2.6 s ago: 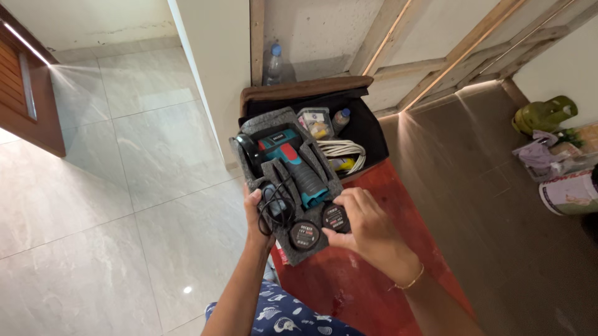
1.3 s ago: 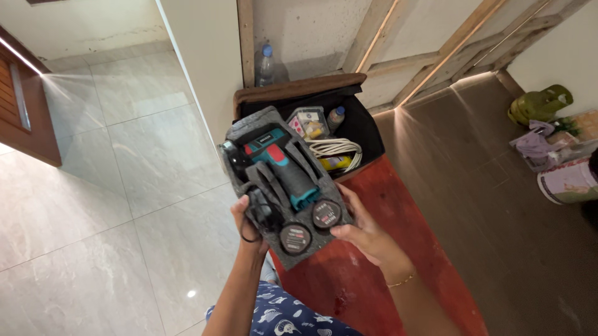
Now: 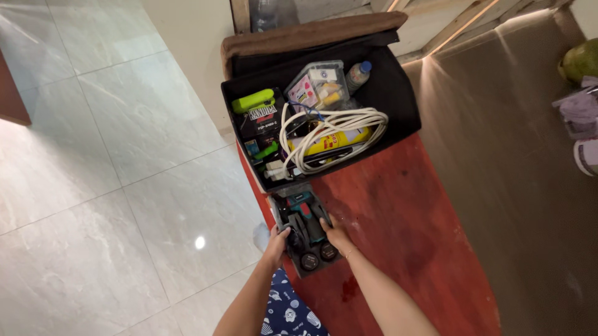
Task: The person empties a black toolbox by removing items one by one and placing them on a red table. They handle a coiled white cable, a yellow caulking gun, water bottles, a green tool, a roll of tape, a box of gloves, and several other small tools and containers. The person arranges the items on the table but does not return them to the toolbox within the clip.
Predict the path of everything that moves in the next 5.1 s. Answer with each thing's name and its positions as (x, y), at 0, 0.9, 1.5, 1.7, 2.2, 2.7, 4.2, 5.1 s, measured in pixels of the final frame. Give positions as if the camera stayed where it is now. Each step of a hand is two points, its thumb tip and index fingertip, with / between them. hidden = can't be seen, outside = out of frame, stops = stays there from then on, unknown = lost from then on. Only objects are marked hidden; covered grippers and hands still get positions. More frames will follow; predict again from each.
coiled white cable: (332, 135) (332, 135) (339, 133) (335, 139) (366, 114) (447, 138) (370, 201) (368, 209)
left hand: (290, 224)/(285, 216) (306, 160)/(281, 137) (308, 162)/(295, 141) (307, 166)/(293, 144) (330, 166)/(292, 130) (333, 138)/(332, 128) (339, 216)/(337, 209) (312, 201)/(311, 194)
right hand: (320, 218)/(325, 211) (339, 152)/(349, 133) (331, 141)/(320, 113) (338, 145)/(337, 134) (424, 115)/(428, 102) (529, 195)/(549, 165) (384, 220)/(381, 221) (372, 180)/(370, 181)

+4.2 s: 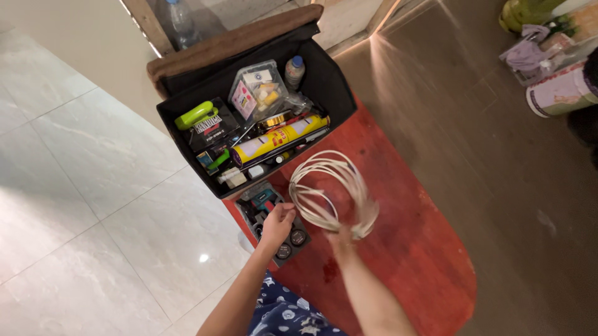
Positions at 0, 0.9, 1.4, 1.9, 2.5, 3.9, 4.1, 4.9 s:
yellow tube with white-tipped metal rod: (280, 139) (280, 139) (280, 139) (279, 139) (277, 133) (297, 234) (314, 236) (339, 244)
left hand: (292, 212)/(291, 207) (258, 206)/(257, 199) (235, 180)/(232, 170) (245, 183)/(239, 169) (244, 178)/(245, 171) (294, 240)/(297, 228) (305, 236)/(308, 228) (323, 270)/(314, 254)
right hand: (340, 207)/(338, 208) (316, 173)/(315, 175) (261, 172)/(263, 152) (260, 145)/(280, 147) (275, 130)/(271, 142) (290, 274)/(310, 232) (308, 270)/(322, 235) (329, 261)/(343, 247)

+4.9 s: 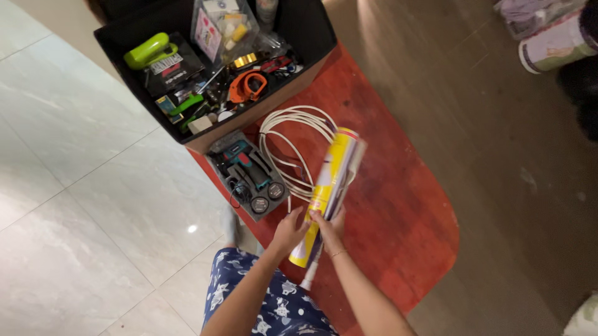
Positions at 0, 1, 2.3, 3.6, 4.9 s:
yellow tube with white-tipped metal rod: (326, 198) (333, 221) (338, 218) stops
clear plastic container: (222, 26) (222, 26) (222, 26) (239, 21) (220, 63)
left hand: (309, 223)/(300, 208) (295, 291)/(283, 280) (258, 260)/(250, 247) (229, 102)/(220, 86) (188, 75)/(177, 74)
right hand: (315, 212)/(331, 200) (319, 226)/(320, 223) (290, 193)/(282, 186) (238, 46)/(259, 35) (233, 120)/(278, 63)

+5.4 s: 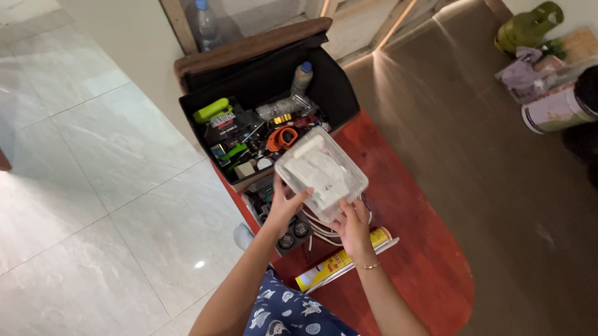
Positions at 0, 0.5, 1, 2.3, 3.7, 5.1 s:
clear plastic container: (320, 175) (339, 185) (335, 190) stops
small filled bottle with blue cap: (302, 79) (302, 79) (302, 79) (302, 79) (352, 49) (350, 91)
left hand: (308, 192)/(282, 173) (306, 214)/(299, 207) (296, 205)/(293, 198) (279, 170)/(278, 167) (297, 160)/(293, 155) (281, 117)/(282, 103)
right hand: (344, 202)/(342, 196) (349, 198)/(346, 199) (328, 196)/(346, 186) (292, 87)/(302, 71) (356, 72)/(370, 67) (343, 136)/(354, 125)

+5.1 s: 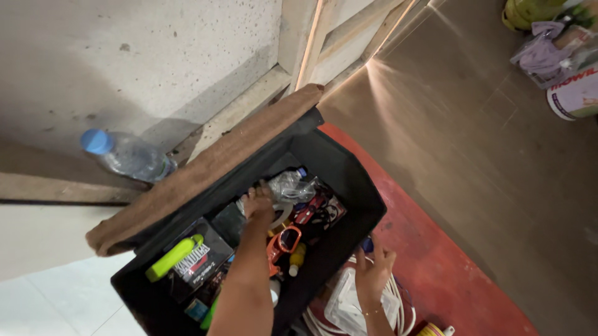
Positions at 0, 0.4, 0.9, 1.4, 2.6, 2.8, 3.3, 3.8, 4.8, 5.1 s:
small filled bottle with blue cap: (366, 245) (368, 247) (448, 314) (448, 314) (448, 314) (448, 314) (398, 216) (382, 197) (372, 226) (363, 233)
small filled bottle with dark blue cap: (278, 187) (280, 191) (298, 207) (402, 296) (398, 236) stops
left hand: (268, 203)/(265, 182) (281, 210)/(256, 192) (298, 247)/(274, 224) (383, 331)/(374, 290) (320, 272)/(324, 258) (320, 272)/(325, 260) (323, 278)/(326, 260) (324, 283)/(326, 261) (318, 272)/(323, 260) (323, 276)/(327, 263)
right hand: (359, 250)/(373, 234) (357, 252)/(369, 234) (358, 251)/(372, 239) (451, 309)/(447, 289) (409, 240)/(421, 237) (407, 237)/(419, 234) (374, 198)/(386, 194) (366, 180)/(381, 189) (356, 224)/(385, 217) (356, 236)/(387, 223)

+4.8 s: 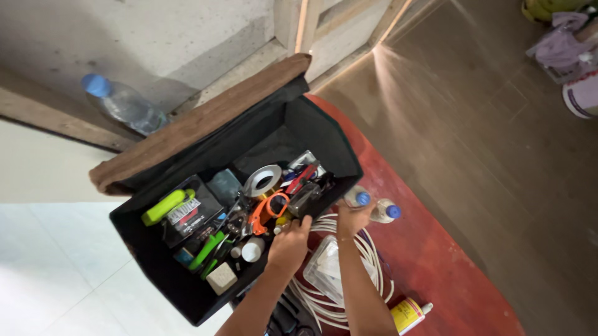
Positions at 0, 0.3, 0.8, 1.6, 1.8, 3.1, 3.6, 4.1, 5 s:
lime green stapler: (166, 206) (166, 206) (166, 206) (148, 220) (195, 282) outside (256, 320) (241, 320) (219, 328)
left hand: (300, 233)/(305, 222) (303, 236)/(308, 225) (233, 219)/(219, 206) (165, 228)/(150, 229) (172, 293)/(169, 274) outside outside/(249, 322) (247, 331)/(245, 314) (157, 258)/(143, 235)
right hand: (341, 197)/(369, 192) (340, 206)/(369, 195) (256, 220)/(260, 205) (250, 254)/(249, 240) (240, 265)/(235, 255) outside (261, 331)/(276, 306) (249, 325)/(256, 305) (170, 237)/(162, 219)

